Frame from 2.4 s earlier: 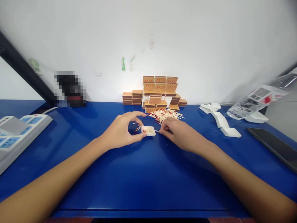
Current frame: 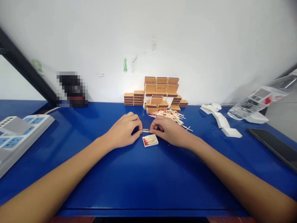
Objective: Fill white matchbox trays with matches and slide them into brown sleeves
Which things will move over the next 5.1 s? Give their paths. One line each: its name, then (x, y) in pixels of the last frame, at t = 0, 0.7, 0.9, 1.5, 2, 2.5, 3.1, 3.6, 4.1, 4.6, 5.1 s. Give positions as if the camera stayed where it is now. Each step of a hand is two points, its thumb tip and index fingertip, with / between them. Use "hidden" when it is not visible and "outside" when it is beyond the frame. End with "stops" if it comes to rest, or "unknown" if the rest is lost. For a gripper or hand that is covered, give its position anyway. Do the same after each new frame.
red-tipped match: (146, 131) (150, 131) (154, 138) hidden hidden hidden hidden hidden hidden hidden hidden
red-tipped match: (146, 129) (146, 129) (146, 128) (147, 127) (151, 124) hidden hidden hidden hidden hidden hidden
left hand: (142, 130)/(141, 132) (148, 130)/(146, 133) (152, 137)/(149, 140) (145, 127)/(142, 129) (153, 125)/(151, 128) (153, 151)/(146, 138) (151, 145)/(148, 138) (152, 146)/(148, 139) (153, 146)/(148, 140) (154, 147)/(147, 140) (154, 148)/(148, 141)
right hand: (150, 131)/(152, 133) (156, 136)/(157, 139) (162, 127)/(163, 130) (157, 127)/(159, 130) (151, 126)/(151, 128) (156, 136)/(154, 139) (157, 135)/(155, 137) (157, 137)/(155, 139) (154, 140)/(157, 142) (154, 141)/(156, 142) (157, 141)/(155, 142)

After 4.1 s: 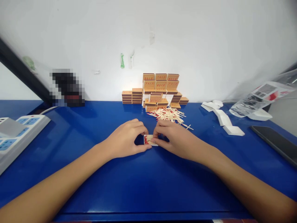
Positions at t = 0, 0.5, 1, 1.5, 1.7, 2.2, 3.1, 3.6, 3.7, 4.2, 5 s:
white matchbox tray with matches: (151, 140) (151, 141) (152, 141) (151, 142) (152, 141) (152, 142) (154, 141) (155, 141) (155, 142) stops
red-tipped match: hidden hidden hidden hidden hidden hidden hidden hidden (171, 127) (154, 132) (150, 131)
left hand: (152, 145)/(146, 139) (153, 147)/(146, 140) (153, 147)/(146, 141) (154, 149)/(146, 140) (153, 148)/(146, 140) (154, 148)/(146, 140) (152, 148)/(148, 140) (152, 147)/(150, 140) (153, 148)/(151, 140) (158, 142)/(153, 138) (148, 134)/(149, 137)
right hand: (153, 139)/(156, 141) (153, 140)/(155, 141) (156, 140)/(154, 142) (154, 140)/(155, 141) (154, 141)/(155, 142) (155, 141)/(157, 142) (184, 132)/(182, 127) (179, 131)/(183, 132) (172, 130)/(177, 131) (156, 135)/(160, 136) (162, 134)/(163, 136)

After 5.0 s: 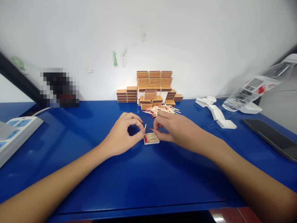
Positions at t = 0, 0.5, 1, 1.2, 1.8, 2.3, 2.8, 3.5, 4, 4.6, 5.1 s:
left hand: (143, 131)/(144, 134) (142, 130)/(142, 133) (148, 134)/(148, 130) (149, 143)/(149, 133) (149, 143)/(146, 137) stops
right hand: (157, 130)/(158, 132) (153, 132)/(156, 133) (154, 128)/(158, 132) (157, 131)/(160, 134) (177, 119)/(175, 119) (169, 122)/(175, 127) (173, 123)/(175, 126) (164, 118)/(166, 123) (174, 123)/(176, 124) (169, 119)/(170, 120) (168, 120)/(170, 122)

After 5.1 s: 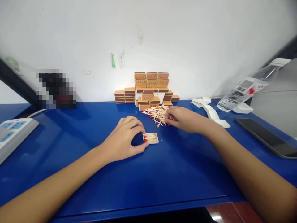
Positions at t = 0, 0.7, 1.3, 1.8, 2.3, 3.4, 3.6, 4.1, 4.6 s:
right hand: (166, 121)/(168, 122) (155, 135)/(158, 138) (162, 122)/(167, 125) (164, 121)/(168, 123) (154, 132)/(158, 135) (151, 133)/(152, 135) (155, 129)/(155, 132) (156, 127)/(158, 130) (153, 129)/(155, 131)

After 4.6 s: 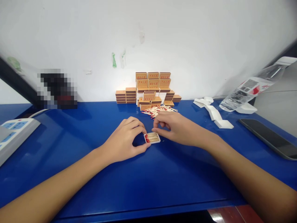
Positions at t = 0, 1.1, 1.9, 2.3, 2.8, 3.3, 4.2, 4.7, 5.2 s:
red-tipped match: hidden hidden (181, 123) (182, 123) (183, 123) (178, 123) (150, 133) hidden hidden
right hand: (155, 129)/(157, 131) (154, 135)/(154, 137) (180, 119)/(182, 120) (182, 123)/(184, 123) (186, 125)/(186, 124) (185, 127)/(187, 127) (157, 131)/(158, 134) (175, 123)/(179, 121) (177, 122)/(180, 123)

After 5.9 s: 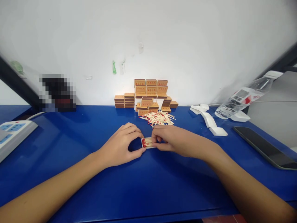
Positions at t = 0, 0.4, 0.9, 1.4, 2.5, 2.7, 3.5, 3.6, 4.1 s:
right hand: (156, 146)/(158, 146) (150, 144)/(154, 147) (148, 142)/(150, 144) (146, 145)/(148, 145) (149, 145)/(150, 146) (150, 144)/(150, 146) (149, 145)/(150, 145) (149, 146)/(150, 146) (149, 143)/(153, 145)

